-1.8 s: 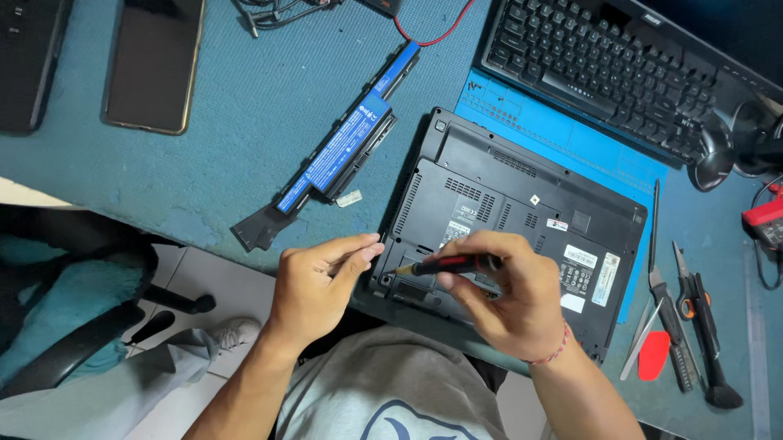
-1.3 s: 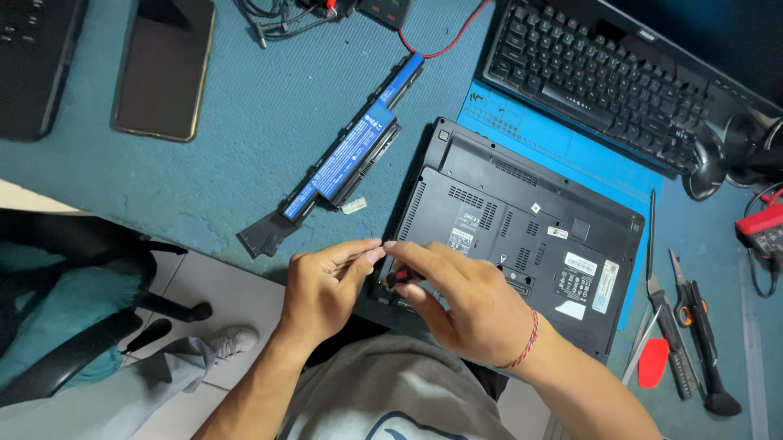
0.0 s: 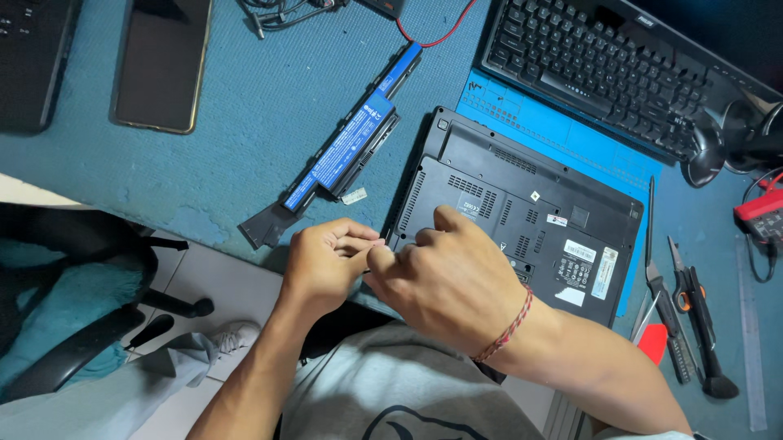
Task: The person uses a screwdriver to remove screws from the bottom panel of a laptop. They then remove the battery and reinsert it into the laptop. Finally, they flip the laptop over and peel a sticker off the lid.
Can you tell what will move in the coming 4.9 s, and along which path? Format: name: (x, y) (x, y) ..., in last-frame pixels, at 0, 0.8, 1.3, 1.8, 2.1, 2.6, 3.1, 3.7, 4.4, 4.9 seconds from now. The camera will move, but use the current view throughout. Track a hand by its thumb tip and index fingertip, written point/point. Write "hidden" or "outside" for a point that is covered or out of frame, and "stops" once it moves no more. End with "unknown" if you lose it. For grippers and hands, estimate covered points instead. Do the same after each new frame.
right hand: (369, 263)/(404, 272) (378, 292)/(373, 272) (375, 278)/(399, 272) (370, 296)/(400, 275) (371, 288)/(406, 276) (388, 281)/(389, 265) (380, 293)/(366, 248) (385, 284)/(391, 260) (386, 284)/(383, 264) (391, 296)/(385, 283)

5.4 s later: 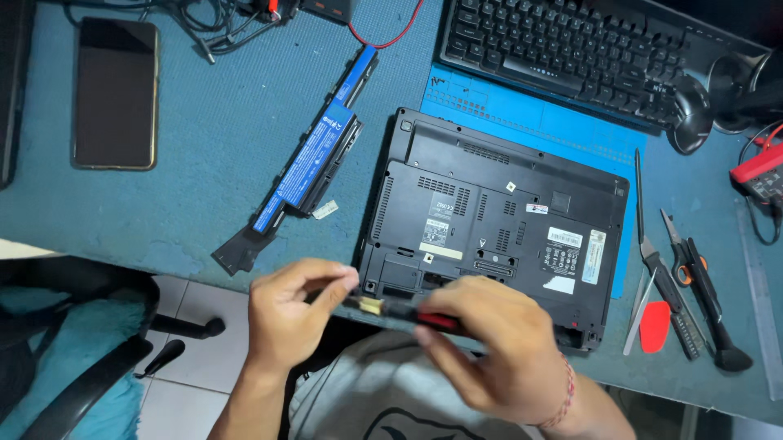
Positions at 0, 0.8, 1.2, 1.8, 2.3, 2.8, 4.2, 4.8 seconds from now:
black and red screwdriver: (416, 315) (529, 333) (547, 310) (566, 276) (647, 221) (592, 197) (564, 202) (571, 204)
left hand: (354, 281)/(347, 273) (480, 318)/(476, 314) (501, 291)/(497, 290) (520, 266)/(516, 260) (516, 287)/(523, 244) (521, 312)/(533, 242) (528, 318)/(550, 275) (563, 342)/(569, 330)
right hand: (419, 326)/(422, 317) (547, 339)/(547, 332) (564, 317)/(567, 311) (582, 279)/(585, 272) (656, 224)/(690, 219) (600, 206)/(615, 187) (561, 198)/(588, 201) (558, 204)/(600, 219)

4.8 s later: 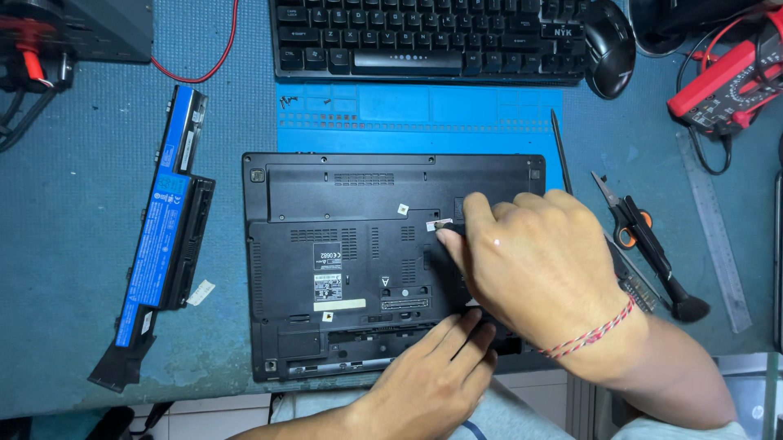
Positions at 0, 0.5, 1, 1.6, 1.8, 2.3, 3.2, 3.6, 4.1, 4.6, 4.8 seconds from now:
left hand: (483, 374)/(491, 355) (414, 301)/(402, 243) (454, 309)/(427, 245) (463, 305)/(429, 230) (460, 307)/(429, 228) (459, 306)/(430, 232) (463, 308)/(429, 228) (462, 309)/(430, 236) (463, 308)/(430, 232) stops
right hand: (441, 232)/(491, 239) (476, 239)/(472, 230) (444, 224)/(491, 217) (445, 240)/(478, 239) (493, 237)/(479, 238) (445, 236)/(485, 232) (458, 234)/(481, 240) (438, 231)/(482, 236) (434, 232)/(483, 237) (459, 232)/(483, 238) (460, 237)/(489, 240)

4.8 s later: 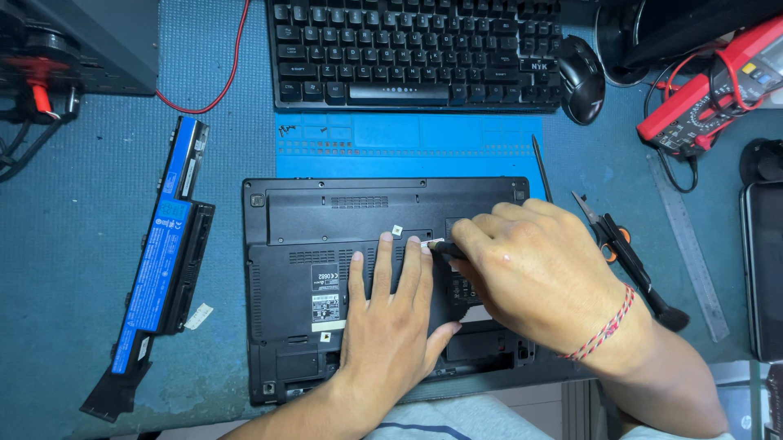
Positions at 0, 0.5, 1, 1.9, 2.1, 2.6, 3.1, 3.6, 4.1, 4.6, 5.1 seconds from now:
black and red screwdriver: (449, 249) (452, 249) (473, 173) (339, 137) (335, 133) (405, 272) (423, 321) (442, 348) (425, 375) (339, 395) (294, 377)
bunch of small black screws: (286, 128) (286, 128) (286, 128) (286, 128) (279, 128) (344, 273) (376, 310) (395, 335) (369, 379) (265, 411) (217, 395)
left hand: (458, 327)/(426, 247) (460, 325)/(424, 249) (468, 322)/(428, 246) (294, 241)/(275, 220) (267, 224)/(259, 207) (345, 295)/(338, 248) (366, 319)/(373, 300) (383, 338)/(380, 330) (363, 384)/(356, 384) (271, 415)/(259, 414) (230, 392)/(221, 397)
right hand: (455, 256)/(482, 258) (452, 252)/(492, 261) (497, 186)/(490, 166) (360, 149)/(356, 134) (352, 142)/(348, 128) (424, 279)/(420, 268) (432, 340)/(429, 315) (455, 362)/(450, 342) (444, 385)/(436, 366) (353, 400)/(347, 384) (300, 378)/(306, 368)

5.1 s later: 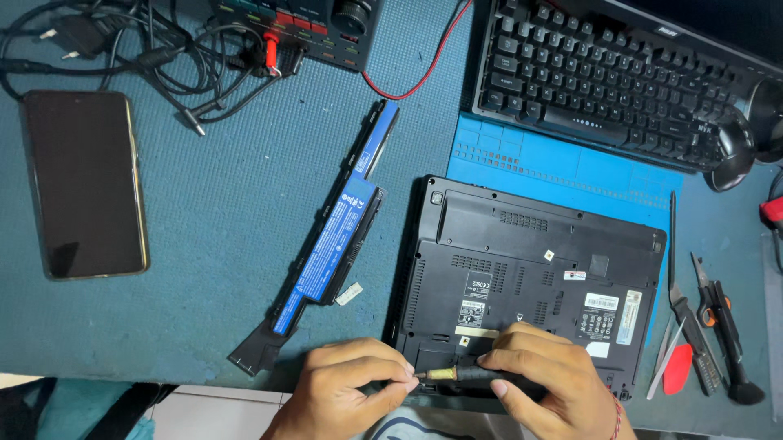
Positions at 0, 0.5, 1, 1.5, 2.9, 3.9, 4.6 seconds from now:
black and red screwdriver: (477, 375) (501, 402) (566, 399) (582, 346) hidden (484, 154) hidden
bunch of small black screws: (420, 378) (454, 403) (561, 436) (601, 382) hidden hidden hidden
left hand: (413, 375)/(406, 378) (436, 407)/(426, 406) (506, 415)/(503, 413) (528, 366)/(527, 358) (419, 141)/(449, 198) (432, 180)/(446, 167) (406, 177)/(413, 162)
right hand: (494, 379)/(482, 368) (521, 410)/(499, 395) (584, 396)/(596, 383) (590, 355)/(611, 322) (438, 167)/(448, 135) (479, 164)/(478, 152) (455, 154)/(473, 137)

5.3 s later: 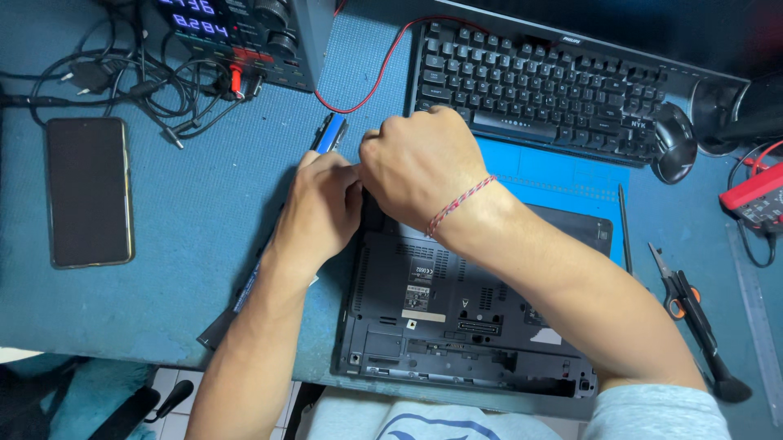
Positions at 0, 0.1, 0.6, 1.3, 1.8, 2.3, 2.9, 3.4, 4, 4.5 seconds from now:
left hand: (355, 185)/(355, 191) (352, 179)/(358, 179) (355, 195)/(363, 192) (353, 193)/(362, 189) (356, 195)/(363, 191) (356, 195)/(361, 195) (356, 195)/(364, 194) (350, 193)/(349, 198) (348, 181)/(354, 171) (352, 181)/(359, 175)
right hand: (369, 167)/(387, 163) (374, 173)/(377, 150) (379, 162)/(390, 158) (392, 176)/(382, 139) (384, 176)/(382, 141) (383, 168)/(393, 156) (376, 180)/(382, 140) (375, 176)/(383, 156) (388, 177)/(390, 154) (380, 171)/(391, 155)

